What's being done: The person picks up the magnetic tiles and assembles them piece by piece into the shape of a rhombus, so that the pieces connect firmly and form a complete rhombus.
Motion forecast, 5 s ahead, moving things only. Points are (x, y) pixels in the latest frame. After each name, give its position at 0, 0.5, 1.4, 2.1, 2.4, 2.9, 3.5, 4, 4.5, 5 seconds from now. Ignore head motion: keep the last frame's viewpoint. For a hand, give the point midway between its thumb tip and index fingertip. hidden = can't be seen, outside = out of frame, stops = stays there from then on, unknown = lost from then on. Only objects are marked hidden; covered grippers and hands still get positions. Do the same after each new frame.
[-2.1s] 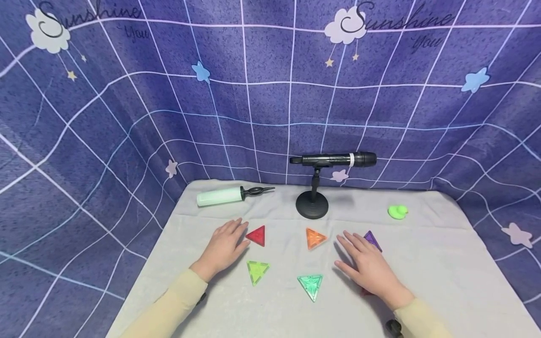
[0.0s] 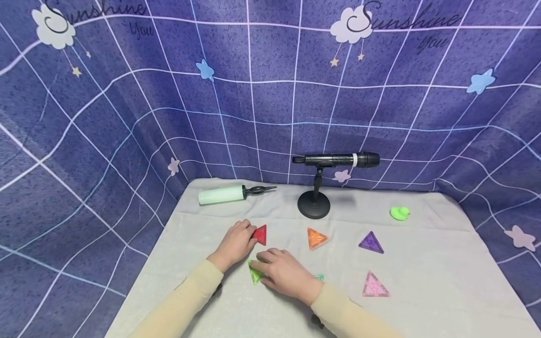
lime green triangular magnetic tile: (257, 270) (257, 270) (262, 262) (267, 252) (268, 247) (269, 244) stops
left hand: (251, 234) (251, 234) (248, 236) (246, 240) (248, 241) (253, 242) (255, 243) (255, 245) stops
right hand: (250, 272) (249, 272) (256, 264) (261, 253) (262, 249) (262, 246) (262, 247) (263, 245) (263, 245) (268, 242)

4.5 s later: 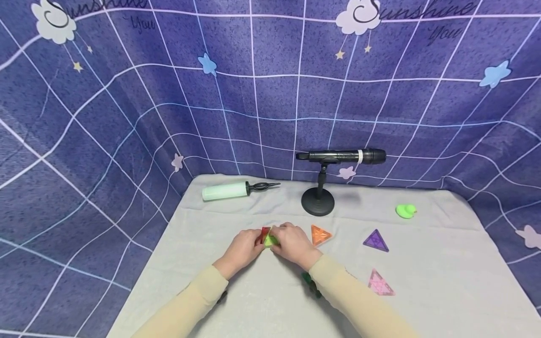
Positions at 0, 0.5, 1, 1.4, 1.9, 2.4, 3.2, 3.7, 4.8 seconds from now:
orange triangular magnetic tile: (320, 235) (320, 235) (319, 235) (318, 236) (319, 235) (321, 235) (322, 237) (320, 237) (294, 236)
right hand: (266, 242) (271, 239) (296, 232) (308, 234) (313, 235) (315, 235) (321, 239) (320, 243) (290, 243)

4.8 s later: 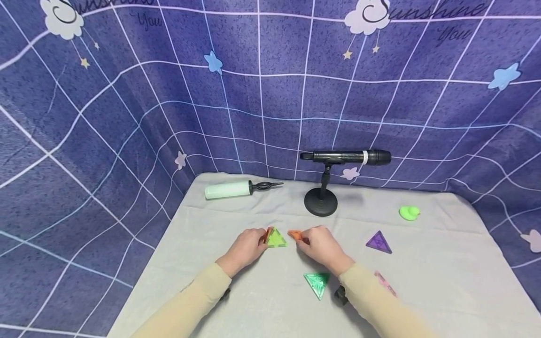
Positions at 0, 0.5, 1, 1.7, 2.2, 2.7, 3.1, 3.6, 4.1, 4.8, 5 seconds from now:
orange triangular magnetic tile: (297, 236) (289, 233) (285, 232) (283, 233) stops
left hand: (260, 244) (260, 244) (260, 244) (260, 244) (261, 245) (262, 245) (262, 246) (262, 245) (261, 245) (263, 254) (271, 259)
right hand: (293, 242) (285, 239) (284, 240) (282, 241) (281, 242) (278, 242) (279, 242) (278, 242) (279, 243) (301, 238) (311, 236)

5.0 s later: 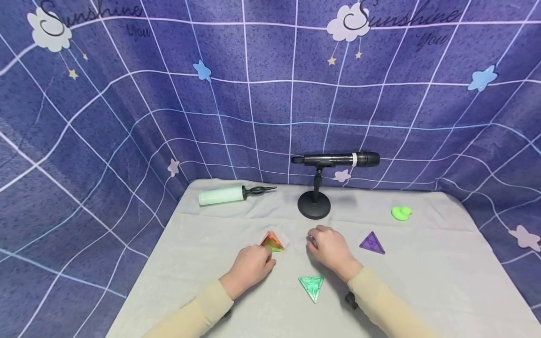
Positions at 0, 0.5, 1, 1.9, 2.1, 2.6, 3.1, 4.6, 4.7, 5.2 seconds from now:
emerald green triangular magnetic tile: (312, 285) (312, 285) (312, 285) (313, 286) (313, 285) (311, 285) (309, 287) (307, 288) (308, 287) (313, 266)
purple triangular magnetic tile: (372, 243) (372, 243) (372, 243) (371, 244) (371, 244) (371, 244) (371, 244) (370, 243) (369, 242) (361, 243)
left hand: (265, 263) (285, 272) (298, 280) (300, 284) (300, 284) (299, 283) (297, 283) (295, 285) (295, 283) (298, 271)
right hand: (304, 239) (326, 235) (347, 233) (359, 240) (358, 239) (359, 240) (359, 239) (359, 240) (358, 240) (350, 240)

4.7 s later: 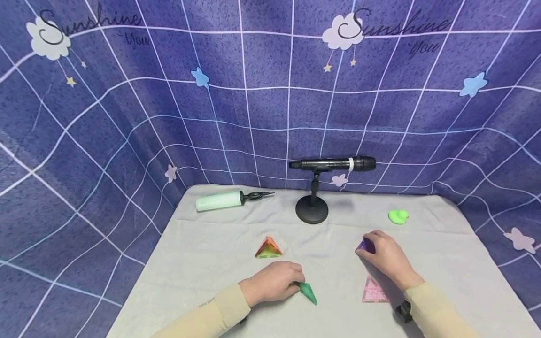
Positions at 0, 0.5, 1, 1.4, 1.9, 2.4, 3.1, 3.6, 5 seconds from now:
emerald green triangular magnetic tile: (307, 292) (311, 270) (309, 258) (308, 253) stops
purple triangular magnetic tile: (367, 246) (358, 247) (346, 249) (333, 252) (322, 254) (315, 256) stops
left hand: (294, 288) (297, 276) (295, 268) (294, 265) (295, 263) (294, 262) (292, 260) (295, 262) (296, 264)
right hand: (356, 244) (348, 243) (335, 246) (322, 250) (311, 252) (304, 255) stops

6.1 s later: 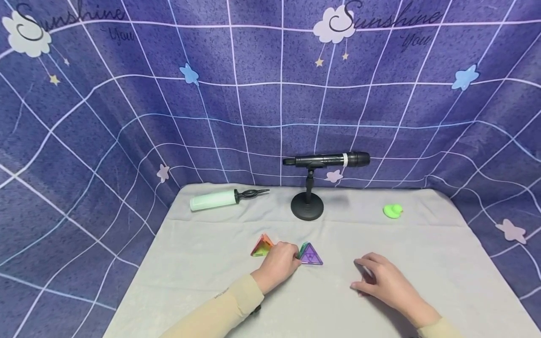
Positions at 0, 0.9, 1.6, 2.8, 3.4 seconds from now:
pink triangular magnetic tile: (364, 288) (368, 286) (366, 283) (355, 271) (349, 265)
right hand: (347, 273) (358, 284) (361, 281) (356, 275) (346, 270)

